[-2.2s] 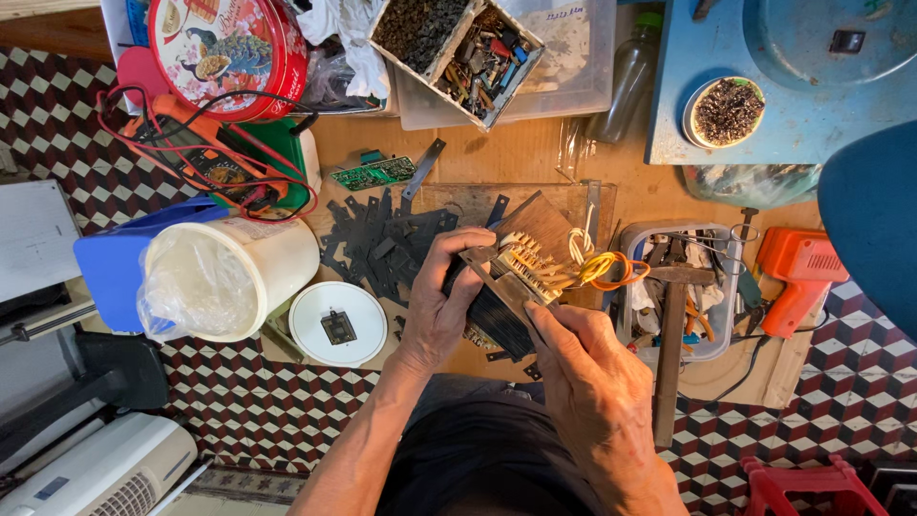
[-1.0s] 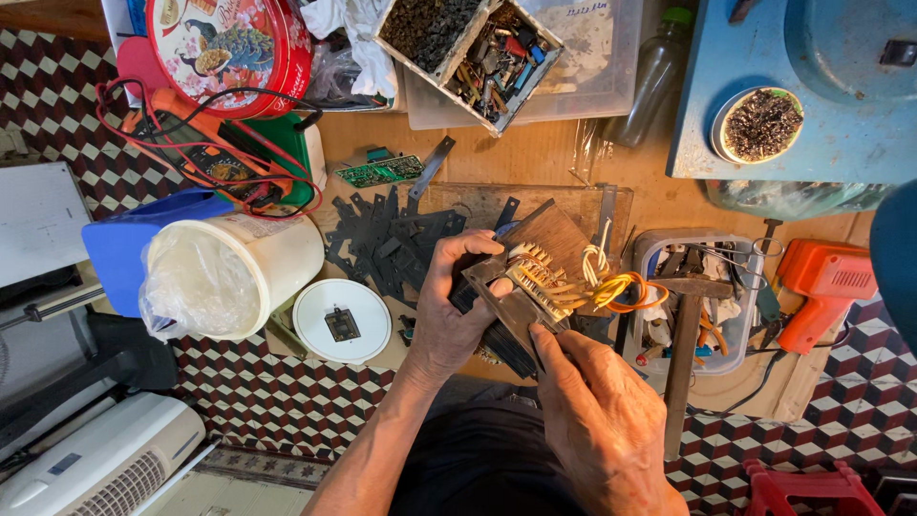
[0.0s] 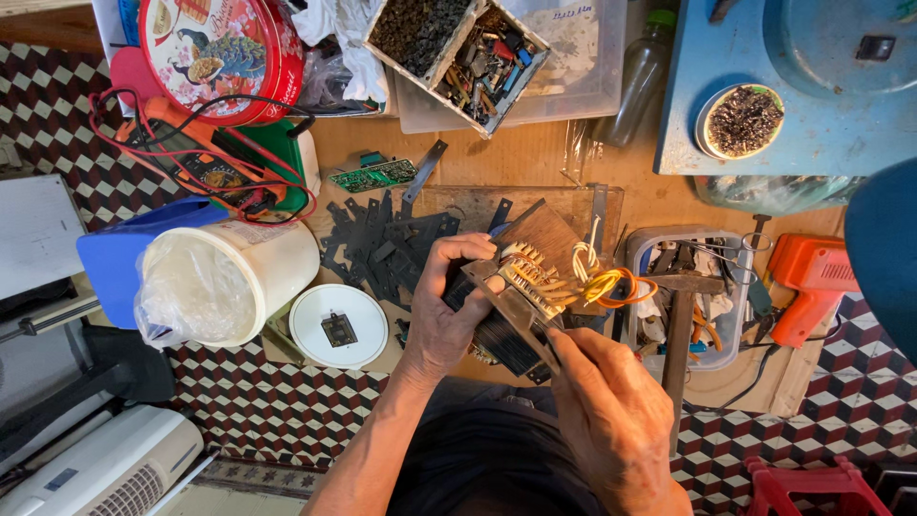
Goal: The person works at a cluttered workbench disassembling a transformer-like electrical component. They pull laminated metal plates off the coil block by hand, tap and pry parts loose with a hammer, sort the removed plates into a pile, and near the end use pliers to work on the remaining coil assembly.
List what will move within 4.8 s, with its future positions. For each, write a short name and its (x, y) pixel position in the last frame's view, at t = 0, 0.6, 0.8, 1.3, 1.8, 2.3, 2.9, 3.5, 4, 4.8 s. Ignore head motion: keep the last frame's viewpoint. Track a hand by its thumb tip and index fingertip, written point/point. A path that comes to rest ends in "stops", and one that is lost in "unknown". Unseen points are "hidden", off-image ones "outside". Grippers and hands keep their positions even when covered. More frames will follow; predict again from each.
transformer with yellow and orange wires: (512, 304) (511, 302) (511, 301) (511, 300) (515, 293) (516, 293) (514, 291) (517, 287) (523, 270) (496, 255)
thin metal lamination plate: (509, 305) (504, 299) (505, 300) (505, 298) (514, 289) (513, 287) (508, 286) (523, 269) (526, 242) hidden
hammer with brown handle: (676, 351) (676, 351) (676, 351) (676, 351) (676, 351) (676, 351) (676, 351) (676, 351) (676, 351) (680, 307)
left hand: (504, 285)/(486, 260) (493, 282)/(483, 255) (494, 281)/(486, 254) (492, 278)/(483, 251) (501, 270)/(493, 243) (505, 272)/(496, 242) (502, 273)/(491, 243) (501, 255)/(488, 236) (502, 229)/(492, 212) (480, 208)/(477, 193)
right hand: (555, 363)/(556, 327) (554, 362)/(550, 326) (557, 361)/(549, 323) (557, 359)/(549, 323) (564, 352)/(557, 317) (557, 346)/(552, 314) (552, 354)/(544, 319) (570, 321)/(568, 292) (629, 324)/(648, 285) (662, 355)/(696, 340)

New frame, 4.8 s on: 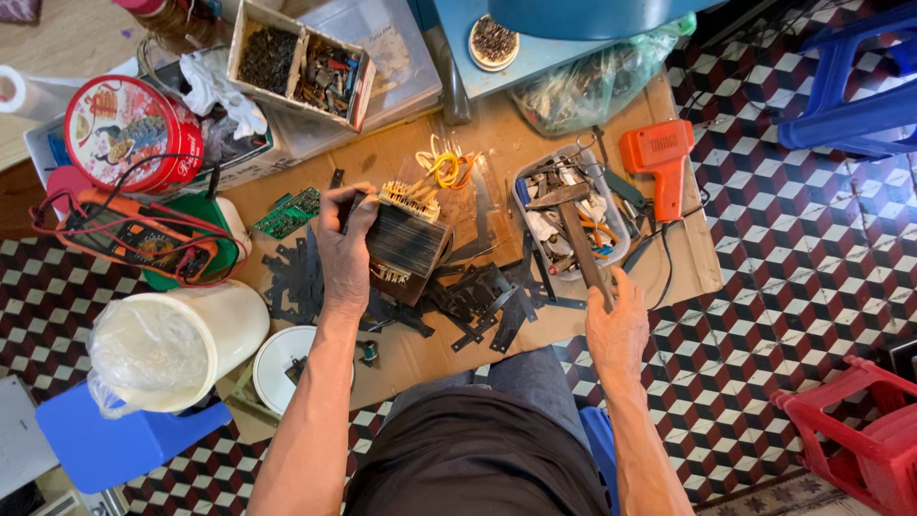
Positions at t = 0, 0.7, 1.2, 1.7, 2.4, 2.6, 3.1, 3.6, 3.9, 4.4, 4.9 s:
transformer with yellow and orange wires: (401, 241) (396, 244) (396, 229) (395, 196) (429, 167) (428, 166) (440, 193) (421, 216) (417, 217) (407, 224) (406, 245)
thin metal lamination plate: hidden hidden hidden hidden hidden hidden hidden (406, 182) (404, 181) (396, 193) (402, 227)
hammer with brown handle: (583, 247) (627, 280) (614, 240) hidden hidden hidden hidden (608, 252) stops
knife with orange handle: hidden hidden hidden hidden hidden hidden outside (561, 60) (635, 172) (522, 206) (540, 222)
left hand: (370, 204)/(367, 197) (361, 205)/(354, 203) (363, 185)/(357, 175) (369, 147)/(364, 148) (416, 148)/(407, 150) (424, 144)/(416, 146) (416, 168)/(404, 163) (396, 185)/(389, 183) (390, 181)/(382, 178) (381, 186)/(376, 184) (375, 214)/(371, 212)
right hand: (588, 290)/(609, 267) (604, 316)/(613, 320) (579, 259)/(596, 258) (508, 130)/(522, 148) outside outside outside (700, 91)/(694, 77) (758, 185)/(763, 180) (531, 200)/(543, 198) (538, 230)/(540, 213)

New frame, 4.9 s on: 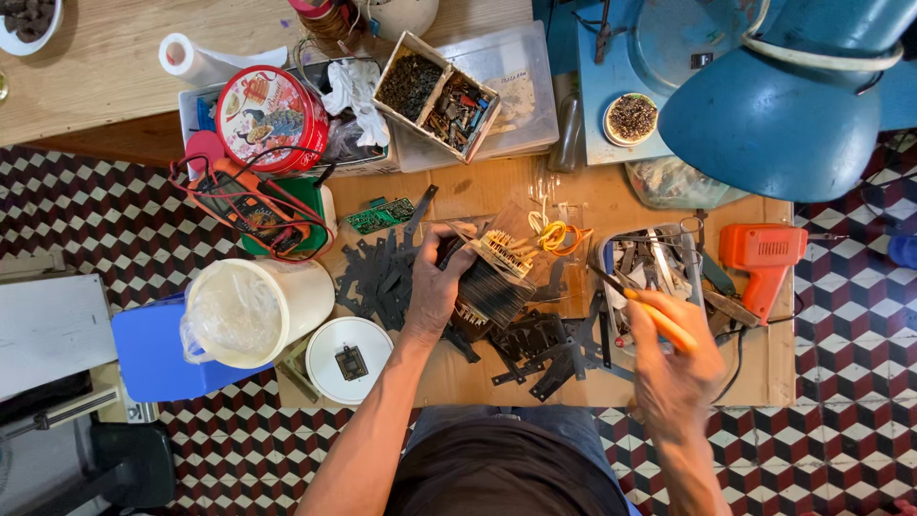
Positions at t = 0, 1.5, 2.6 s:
thin metal lamination plate: (494, 264) (479, 282) (482, 283)
knife with orange handle: (640, 305) (562, 359) (561, 352)
left hand: (473, 246)/(468, 241) (470, 270)/(464, 257) (472, 270)/(465, 258)
right hand: (636, 313)/(643, 295) (567, 382)/(568, 352) (560, 377)/(564, 345)

